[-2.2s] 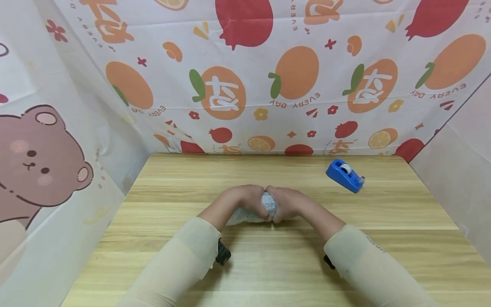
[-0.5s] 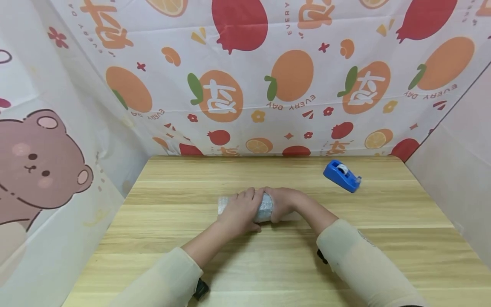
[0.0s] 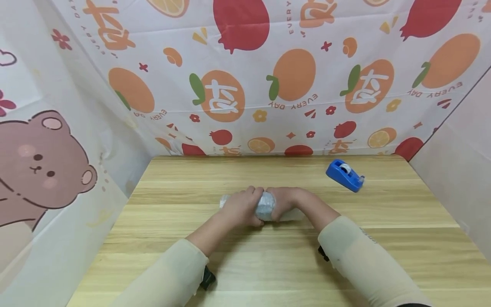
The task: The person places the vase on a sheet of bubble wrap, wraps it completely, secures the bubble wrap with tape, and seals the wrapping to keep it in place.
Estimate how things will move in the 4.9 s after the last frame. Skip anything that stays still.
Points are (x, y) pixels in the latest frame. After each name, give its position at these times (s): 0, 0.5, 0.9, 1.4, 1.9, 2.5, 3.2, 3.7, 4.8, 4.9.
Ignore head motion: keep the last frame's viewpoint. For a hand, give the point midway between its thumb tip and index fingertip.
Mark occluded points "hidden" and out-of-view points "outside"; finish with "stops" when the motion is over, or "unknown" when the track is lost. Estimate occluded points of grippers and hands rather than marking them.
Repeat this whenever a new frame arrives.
right hand: (258, 213) (257, 206) (252, 201) (250, 199) (255, 201) (258, 202) (254, 200) (255, 204) (258, 198) (258, 198)

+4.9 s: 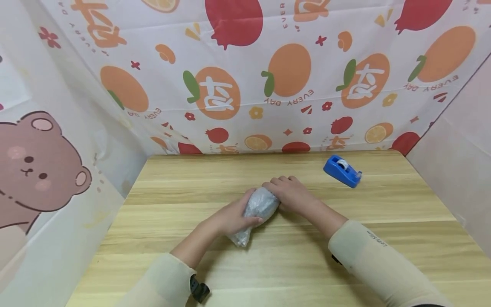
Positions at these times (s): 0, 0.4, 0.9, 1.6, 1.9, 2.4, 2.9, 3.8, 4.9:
piece of clear tape: hidden hidden hidden hidden (358, 164) (360, 173) (360, 177) (360, 174) (271, 193)
left hand: (247, 203) (252, 205) (252, 206) (257, 205) (258, 203) (251, 196) (254, 202) (255, 198) (257, 206)
right hand: (255, 196) (257, 194) (264, 186) (308, 163) (345, 160) (352, 174) (347, 175) (350, 171) (261, 195)

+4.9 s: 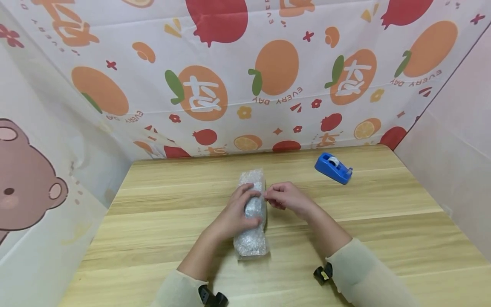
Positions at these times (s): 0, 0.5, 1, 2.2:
right hand: (253, 198) (249, 203) (254, 208) (255, 211)

